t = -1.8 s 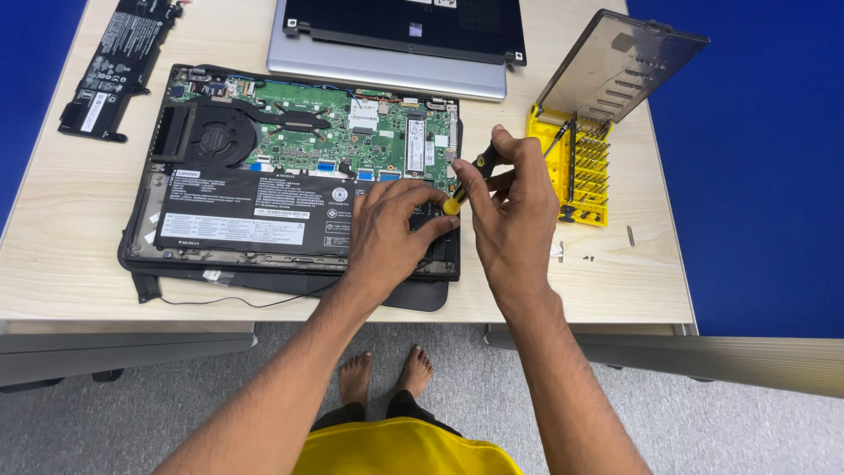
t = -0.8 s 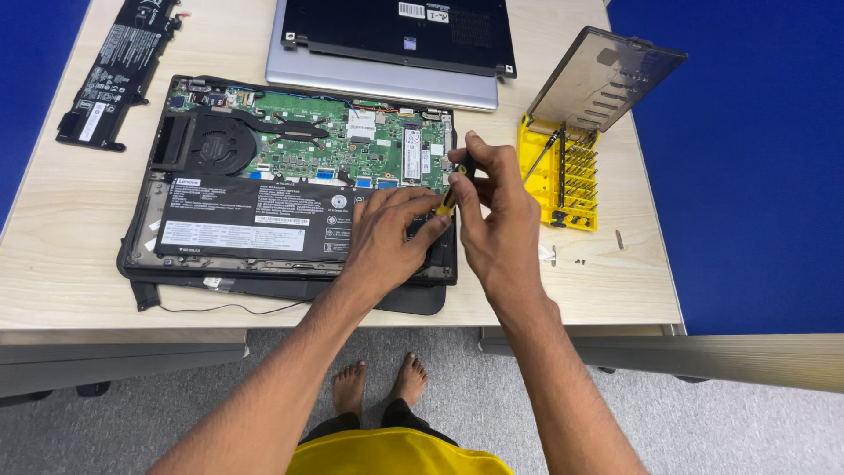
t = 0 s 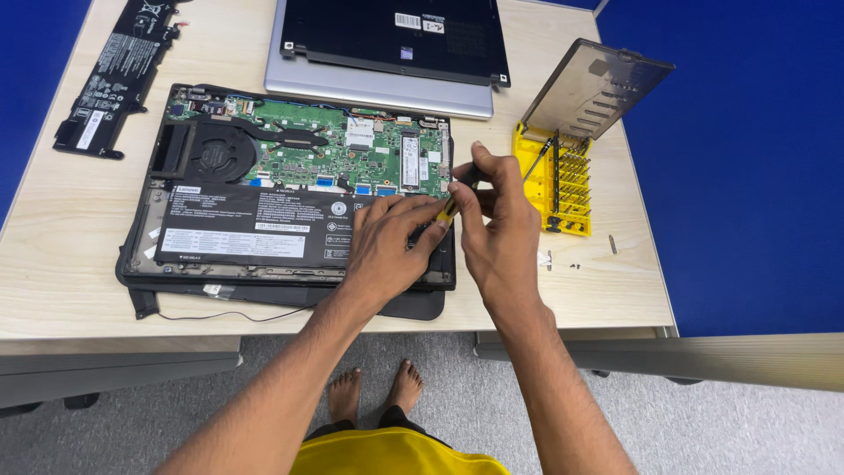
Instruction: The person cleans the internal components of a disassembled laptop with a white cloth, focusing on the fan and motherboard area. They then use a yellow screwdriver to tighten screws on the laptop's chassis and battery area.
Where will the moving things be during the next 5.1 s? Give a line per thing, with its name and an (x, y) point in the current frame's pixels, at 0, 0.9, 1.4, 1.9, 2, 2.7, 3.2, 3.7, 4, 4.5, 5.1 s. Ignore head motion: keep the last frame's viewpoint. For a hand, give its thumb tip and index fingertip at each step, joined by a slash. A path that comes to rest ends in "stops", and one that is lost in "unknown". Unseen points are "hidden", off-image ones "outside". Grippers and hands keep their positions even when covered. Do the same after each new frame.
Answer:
left hand: (446, 227)/(445, 206) (449, 243)/(437, 221) (438, 229)/(437, 214) (442, 229)/(439, 202) (449, 238)/(441, 204) (447, 226)/(440, 207) (450, 241)/(443, 207) (443, 236)/(437, 214) (447, 233)/(440, 210) (446, 229)/(440, 202) (450, 237)/(439, 213)

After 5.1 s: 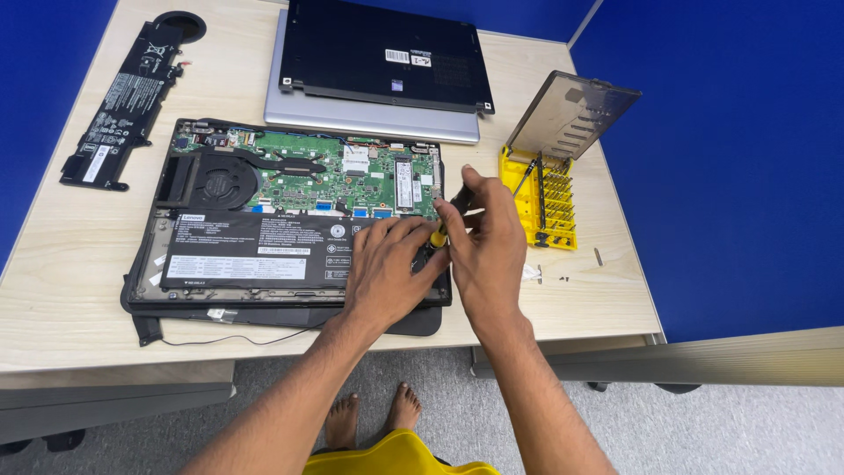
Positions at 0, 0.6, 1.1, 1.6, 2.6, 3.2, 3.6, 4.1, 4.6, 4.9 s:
yellow and black screwdriver: (452, 215) (445, 211) (438, 213) (452, 214) (517, 234) (487, 247) (490, 262) (535, 271) (598, 277) (605, 280)
small metal screwdriver bit: hidden hidden hidden hidden (457, 233) hidden hidden hidden (556, 293) (556, 295)
left hand: (442, 255)/(430, 233) (436, 248)/(427, 229) (435, 247)/(426, 222) (441, 257)/(431, 235) (440, 258)/(435, 225) (429, 248)/(431, 246) (435, 252)/(432, 251) (484, 264)/(486, 261) (532, 287)/(529, 280) (535, 293)/(530, 284)
right hand: (442, 206)/(465, 174) (443, 206)/(461, 166) (438, 212)/(443, 166) (441, 206)/(466, 181) (536, 226)/(571, 223) (501, 250)/(529, 247) (499, 254)/(500, 249) (546, 265)/(544, 260) (605, 274)/(607, 265) (609, 276)/(613, 268)

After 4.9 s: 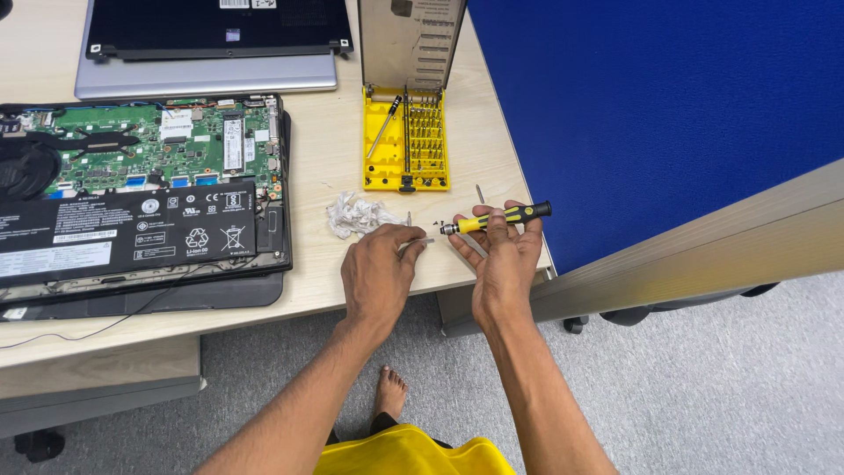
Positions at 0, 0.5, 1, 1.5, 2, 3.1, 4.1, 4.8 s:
yellow and black screwdriver: (497, 219) (503, 224) (481, 217) (448, 205) (430, 203) (365, 178) (358, 193) (333, 202)
small metal screwdriver bit: (409, 219) (396, 213) (385, 208) (379, 203) (354, 194) (292, 213) (302, 254) (269, 251)
left hand: (421, 244)/(419, 235) (412, 218)/(399, 220) (383, 200)/(395, 200) (370, 202)/(372, 183) (350, 195)/(358, 181) (234, 208)/(245, 191) (258, 252)/(264, 230) (264, 247)/(264, 223)
right hand: (498, 213)/(507, 204) (504, 217)/(513, 209) (484, 211)/(493, 202) (453, 197)/(462, 191) (432, 193)/(442, 191) (355, 174)/(379, 153) (339, 194)/(412, 136) (321, 211)/(370, 156)

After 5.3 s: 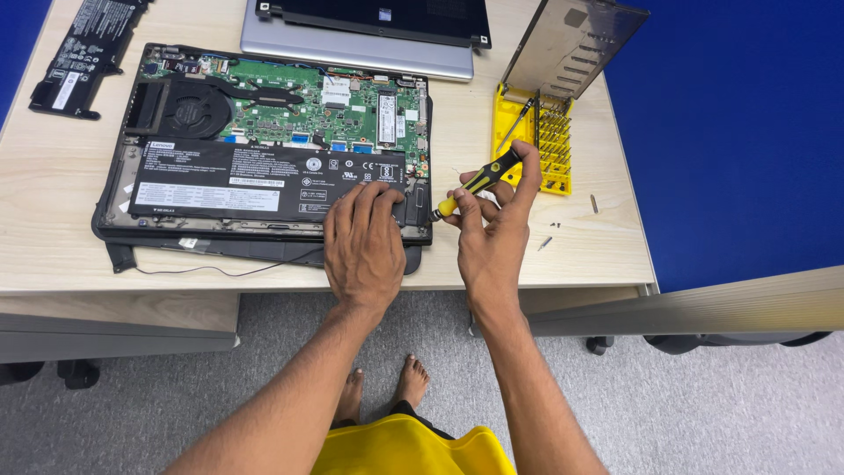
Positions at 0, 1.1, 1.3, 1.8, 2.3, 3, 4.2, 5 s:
yellow and black screwdriver: (479, 182) (454, 189) (455, 187) (456, 182) (444, 185) (460, 197) (443, 199) (475, 202)
left hand: (390, 218)/(392, 195) (383, 219)/(392, 194) (376, 219)/(393, 189) (444, 220)/(437, 195) (435, 219)/(436, 200) (436, 222)/(446, 207) (428, 231)/(427, 205) (397, 226)/(420, 196)
right hand: (465, 192)/(524, 145) (448, 185)/(471, 161) (463, 181)/(475, 154) (447, 175)/(474, 177) (443, 182)/(452, 157) (446, 191)/(480, 178) (444, 192)/(457, 180) (464, 179)/(504, 193)

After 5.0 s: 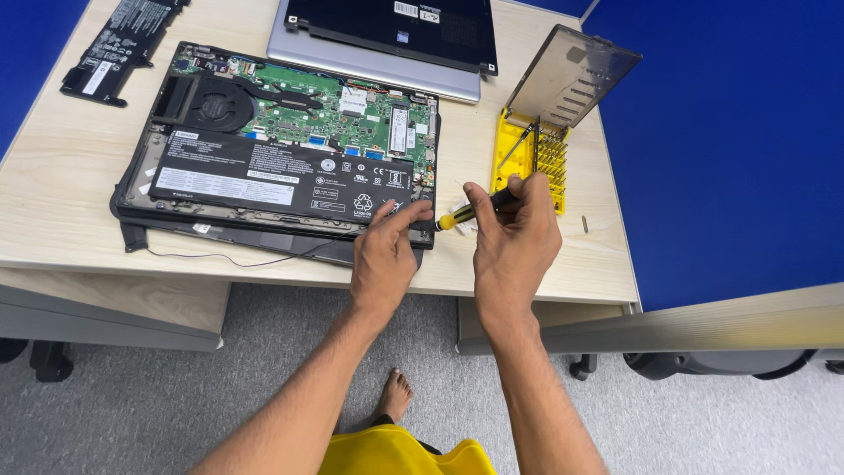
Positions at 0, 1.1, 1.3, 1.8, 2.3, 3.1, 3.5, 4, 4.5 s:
yellow and black screwdriver: (479, 207) (457, 192) (454, 192) (474, 201) (461, 191) (510, 222) (561, 253) (596, 249) (604, 233)
left hand: (402, 227)/(426, 201) (437, 227)/(435, 218) (433, 224)/(436, 215) (406, 214)/(431, 196) (397, 210)/(424, 192) (443, 240)/(443, 230) (495, 274)/(503, 271) (516, 265)/(522, 263) (504, 246)/(512, 225)
right hand: (470, 185)/(506, 201) (455, 186)/(477, 174) (456, 188)/(471, 168) (462, 180)/(497, 186) (467, 175)/(482, 177) (536, 201)/(559, 205) (589, 238)/(612, 237) (622, 236)/(643, 239) (628, 219)/(649, 217)

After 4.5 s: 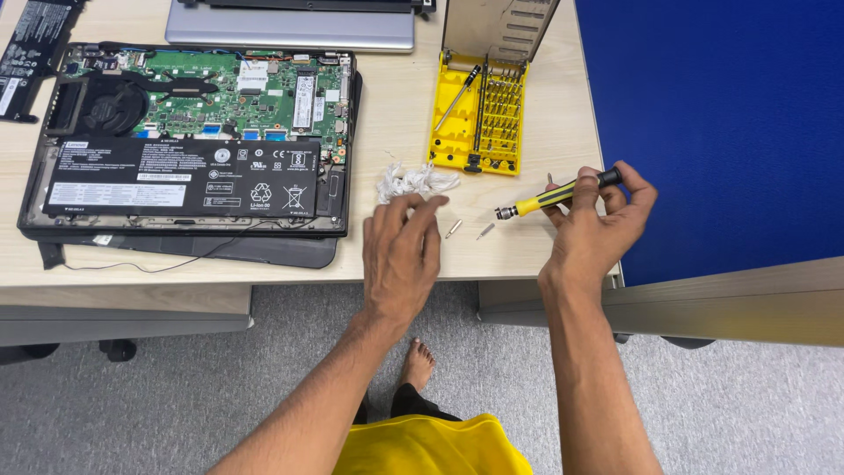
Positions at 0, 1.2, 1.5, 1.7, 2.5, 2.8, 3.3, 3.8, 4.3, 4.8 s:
yellow and black screwdriver: (559, 194) (503, 156) (480, 143) (455, 151) (388, 186) (366, 186) (355, 182) (334, 181) (343, 184) (347, 181)
small metal screwdriver bit: hidden hidden (395, 167) (377, 178) (322, 223) (315, 228) (315, 227) hidden hidden hidden
left hand: (433, 225)/(441, 199) (397, 168)/(408, 150) (386, 174)/(385, 159) (370, 186)/(369, 171) (282, 215)/(286, 199) (282, 225)/(291, 207) (283, 225)/(294, 210) (273, 223)/(289, 206) stops
right hand: (585, 173)/(616, 166) (533, 138)/(565, 129) (512, 120)/(547, 115) (483, 127)/(521, 117) (400, 163)/(439, 142) (370, 165)/(403, 138) (355, 164)/(379, 136) (336, 173)/(346, 138) (339, 174)/(362, 144) (343, 169)/(366, 142)

